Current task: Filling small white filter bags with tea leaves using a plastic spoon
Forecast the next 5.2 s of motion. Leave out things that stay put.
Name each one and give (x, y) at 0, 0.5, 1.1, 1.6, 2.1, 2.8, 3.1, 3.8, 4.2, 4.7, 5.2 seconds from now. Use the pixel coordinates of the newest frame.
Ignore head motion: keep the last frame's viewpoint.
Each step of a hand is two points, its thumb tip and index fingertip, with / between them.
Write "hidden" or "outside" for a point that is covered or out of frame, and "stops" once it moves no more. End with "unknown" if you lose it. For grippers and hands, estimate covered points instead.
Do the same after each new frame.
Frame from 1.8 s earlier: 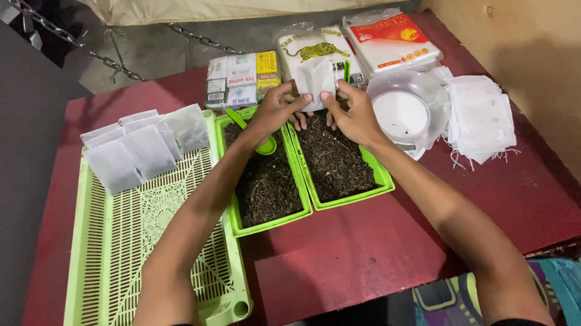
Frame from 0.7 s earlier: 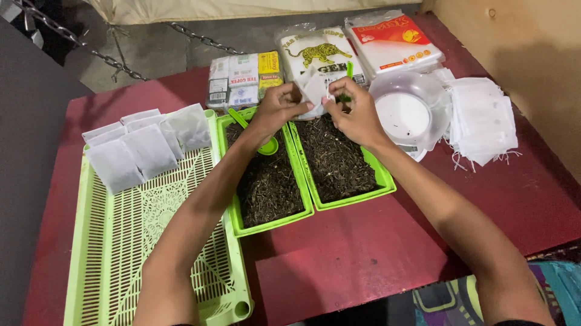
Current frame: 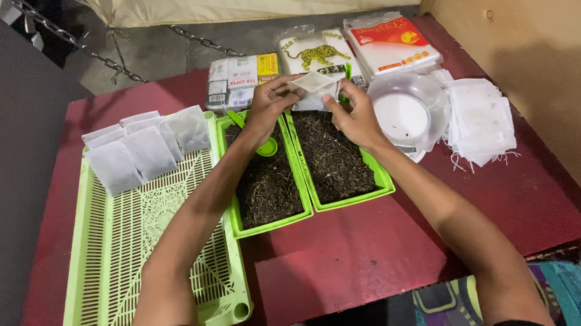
small white filter bag: (315, 91) (319, 94) (316, 95) (319, 95) (317, 99) (313, 100) (311, 103) (301, 96) (309, 100) (306, 96) (304, 95)
left hand: (302, 91)/(303, 75) (315, 103)/(313, 91) (314, 107)/(314, 98) (316, 111)/(315, 97) (311, 98)/(306, 91) (306, 90)/(301, 84) (308, 93)/(301, 84) (291, 83)/(291, 74) (298, 86)/(297, 79) (292, 83)/(294, 77) (289, 88)/(290, 77)
right hand: (327, 96)/(323, 92) (332, 95)/(328, 97) (320, 97)/(320, 97) (318, 93)/(329, 105) (319, 113)/(329, 106) (329, 93)/(339, 86) (320, 103)/(324, 96) (326, 96)/(328, 86) (325, 97)/(323, 93) (317, 110)/(324, 80) (321, 110)/(318, 100)

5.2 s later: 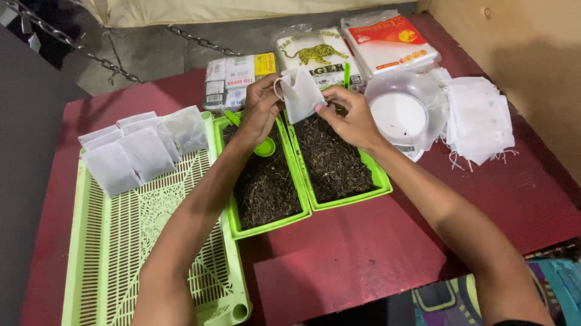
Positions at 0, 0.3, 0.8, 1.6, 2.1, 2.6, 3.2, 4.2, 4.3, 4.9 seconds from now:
small white filter bag: (301, 94) (310, 74) (308, 72) (306, 89) (311, 80) (309, 81) (313, 99) (303, 98) stops
green plastic spoon: (347, 80) (347, 80) (347, 80) (347, 80) (347, 80) (347, 80) (347, 80) (333, 91) (331, 90) (333, 96)
left hand: (286, 88)/(288, 76) (297, 99)/(300, 85) (305, 95)/(312, 94) (314, 111)/(314, 100) (306, 95)/(304, 85) (308, 97)/(296, 78) (307, 91)/(306, 86) (292, 83)/(295, 77) stops
right hand: (319, 109)/(316, 99) (331, 96)/(331, 86) (327, 95)/(329, 89) (326, 100)/(323, 99) (324, 101)/(323, 98) (320, 103)/(326, 97) (327, 92)/(327, 85) (334, 96)/(334, 84) (328, 98)/(328, 90) (331, 92)/(336, 88)

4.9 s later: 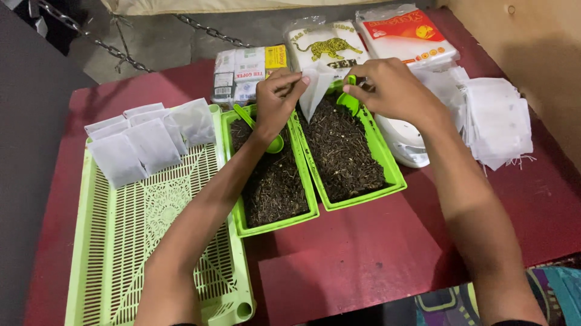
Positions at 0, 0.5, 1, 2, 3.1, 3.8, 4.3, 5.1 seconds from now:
green plastic spoon: (350, 96) (362, 91) (384, 108) (374, 114) (372, 102) stops
right hand: (345, 90)/(350, 86) (362, 84)/(385, 87) (376, 98)/(395, 101) (370, 109)/(390, 105) (373, 95)/(379, 97) (375, 90)/(379, 91) (379, 82)/(379, 82) (375, 87)/(386, 92)

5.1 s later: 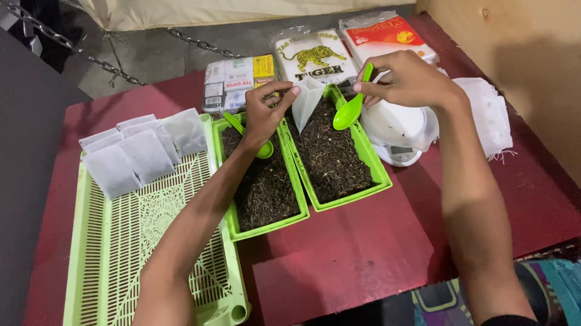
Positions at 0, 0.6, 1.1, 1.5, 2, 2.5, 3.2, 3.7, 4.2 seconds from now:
green plastic spoon: (353, 103) (346, 108) (363, 78) (363, 55) (343, 61) (336, 62) (352, 97) (343, 99) (346, 103)
right hand: (353, 90)/(364, 95) (346, 92)/(350, 96) (374, 63)/(381, 66) (377, 36)/(381, 36) (351, 55)/(355, 51) (342, 65)/(345, 56) (347, 92)/(356, 89) (342, 92)/(350, 92) (348, 92)/(356, 94)

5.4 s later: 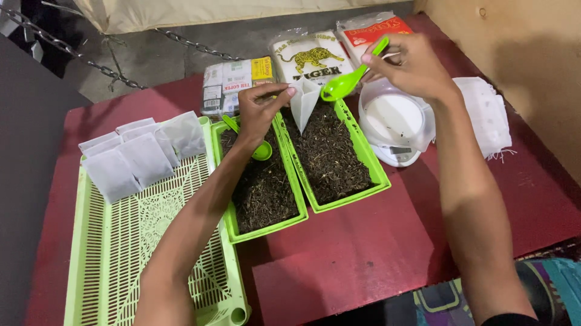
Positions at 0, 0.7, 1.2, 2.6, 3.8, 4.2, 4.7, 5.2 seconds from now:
green plastic spoon: (352, 76) (338, 64) (345, 59) (333, 114) (337, 100) (338, 99) (337, 98) (350, 78)
right hand: (362, 59)/(369, 65) (346, 56)/(350, 51) (352, 53)/(359, 48) (329, 113)/(327, 106) (333, 95)/(346, 93) (337, 90)/(345, 89) (341, 82)/(343, 86) (360, 59)/(366, 65)

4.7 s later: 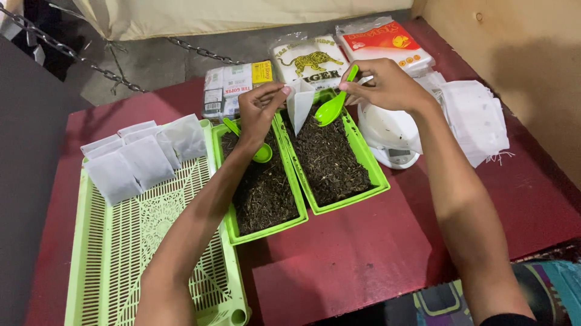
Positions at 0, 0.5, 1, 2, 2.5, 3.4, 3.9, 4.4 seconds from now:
green plastic spoon: (336, 101) (349, 81) (343, 60) (342, 73) (327, 96) (340, 95) (341, 92) (353, 59)
right hand: (340, 85)/(342, 89) (359, 63)/(364, 68) (355, 47)/(357, 44) (346, 70)/(345, 65) (330, 97)/(327, 95) (344, 84)/(351, 87) (348, 79)/(356, 83) (366, 45)/(368, 45)

